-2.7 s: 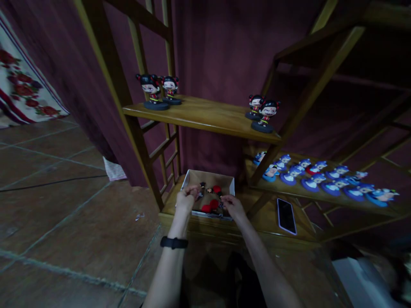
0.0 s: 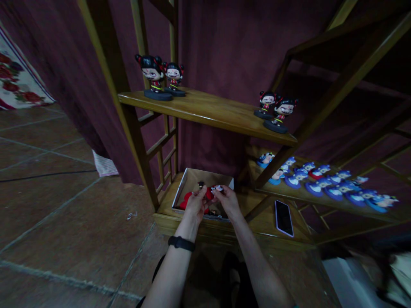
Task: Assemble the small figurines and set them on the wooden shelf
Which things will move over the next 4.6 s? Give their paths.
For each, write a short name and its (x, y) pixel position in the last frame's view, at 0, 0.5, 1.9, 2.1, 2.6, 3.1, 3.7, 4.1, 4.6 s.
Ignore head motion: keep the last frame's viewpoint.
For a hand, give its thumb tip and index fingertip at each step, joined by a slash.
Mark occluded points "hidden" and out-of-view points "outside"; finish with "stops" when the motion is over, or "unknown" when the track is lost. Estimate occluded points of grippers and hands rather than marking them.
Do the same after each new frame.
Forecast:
white-haired figurine in dark dress: (218, 189) (218, 189) (212, 194) (211, 195) (217, 195) (223, 195) (228, 200) (229, 200) (223, 196)
round red base: (208, 193) (210, 194) (210, 202) (210, 202) (214, 202) (217, 201) stops
left hand: (207, 187)/(208, 191) (212, 192)/(210, 193) (209, 197)/(208, 197) (208, 198)/(207, 196) (215, 198)/(213, 196) (223, 206)/(221, 197) (220, 209)/(224, 202) (220, 209)/(224, 201) (223, 207)/(223, 198)
right hand: (214, 190)/(214, 189) (215, 190)/(215, 190) (217, 199)/(216, 191) (225, 203)/(222, 199) (221, 202)/(219, 195) (225, 202)/(223, 197) stops

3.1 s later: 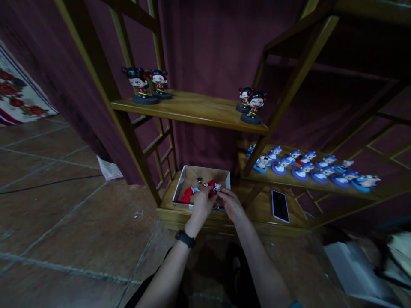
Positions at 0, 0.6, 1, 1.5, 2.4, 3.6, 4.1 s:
left hand: (217, 197)/(215, 189) (214, 200)/(218, 193) (214, 200)/(219, 192) (218, 198)/(218, 190) (213, 194)/(212, 191) (210, 194)/(208, 191) (210, 198)/(209, 189)

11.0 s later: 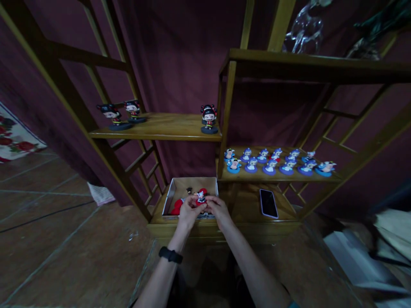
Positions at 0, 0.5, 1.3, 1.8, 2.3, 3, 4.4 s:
white-haired figurine in dark dress: (201, 197) (201, 200) (206, 227) (216, 243) (203, 234) (169, 153) hidden
round red base: (200, 203) (200, 207) (204, 233) (211, 250) (199, 242) (170, 164) hidden
left hand: (206, 205)/(199, 198) (207, 211)/(201, 201) (215, 244)/(205, 232) (223, 265)/(219, 250) (211, 254)/(202, 242) (174, 170)/(159, 155) unknown
right hand: (207, 200)/(206, 198) (210, 204)/(208, 202) (227, 245)/(222, 235) (226, 259)/(223, 249) (225, 256)/(221, 247) (225, 255)/(219, 246) (220, 250)/(217, 244)

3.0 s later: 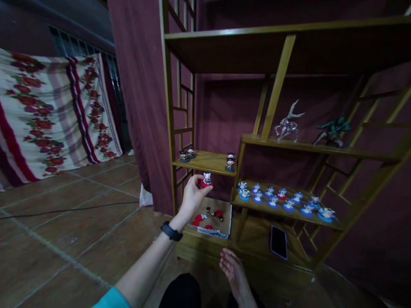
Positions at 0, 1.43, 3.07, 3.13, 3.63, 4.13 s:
white-haired figurine in dark dress: (207, 179) hidden (219, 156) stops
round red base: (205, 185) hidden (220, 161) stops
round red base: (209, 227) (209, 227) (209, 227) (209, 227) (209, 227) (207, 215)
right hand: (229, 256)/(225, 252) (226, 253)/(224, 252) (212, 231)/(212, 229) (213, 230)/(212, 227) (208, 228)/(210, 225) (207, 216)/(208, 215)

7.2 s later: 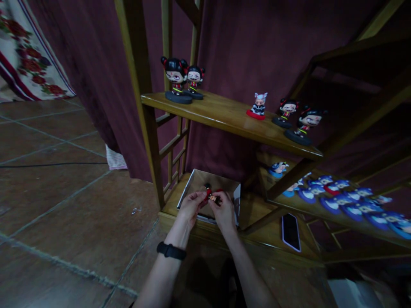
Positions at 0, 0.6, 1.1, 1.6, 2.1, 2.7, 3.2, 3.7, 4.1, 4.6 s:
round red base: (208, 193) (208, 198) (209, 204) (210, 207) (214, 203) (214, 204) (215, 205) (215, 206) (220, 215) (220, 213)
small dark-haired figurine: (216, 199) (213, 200) (215, 200) (218, 201) (222, 200) (232, 209) (233, 213) (223, 205) stops
left hand: (208, 194)/(206, 194) (211, 197)/(209, 200) (212, 200)/(208, 201) (214, 203)/(210, 203) (218, 201)/(215, 195) (224, 215)/(227, 206) (221, 215)/(226, 208) unknown

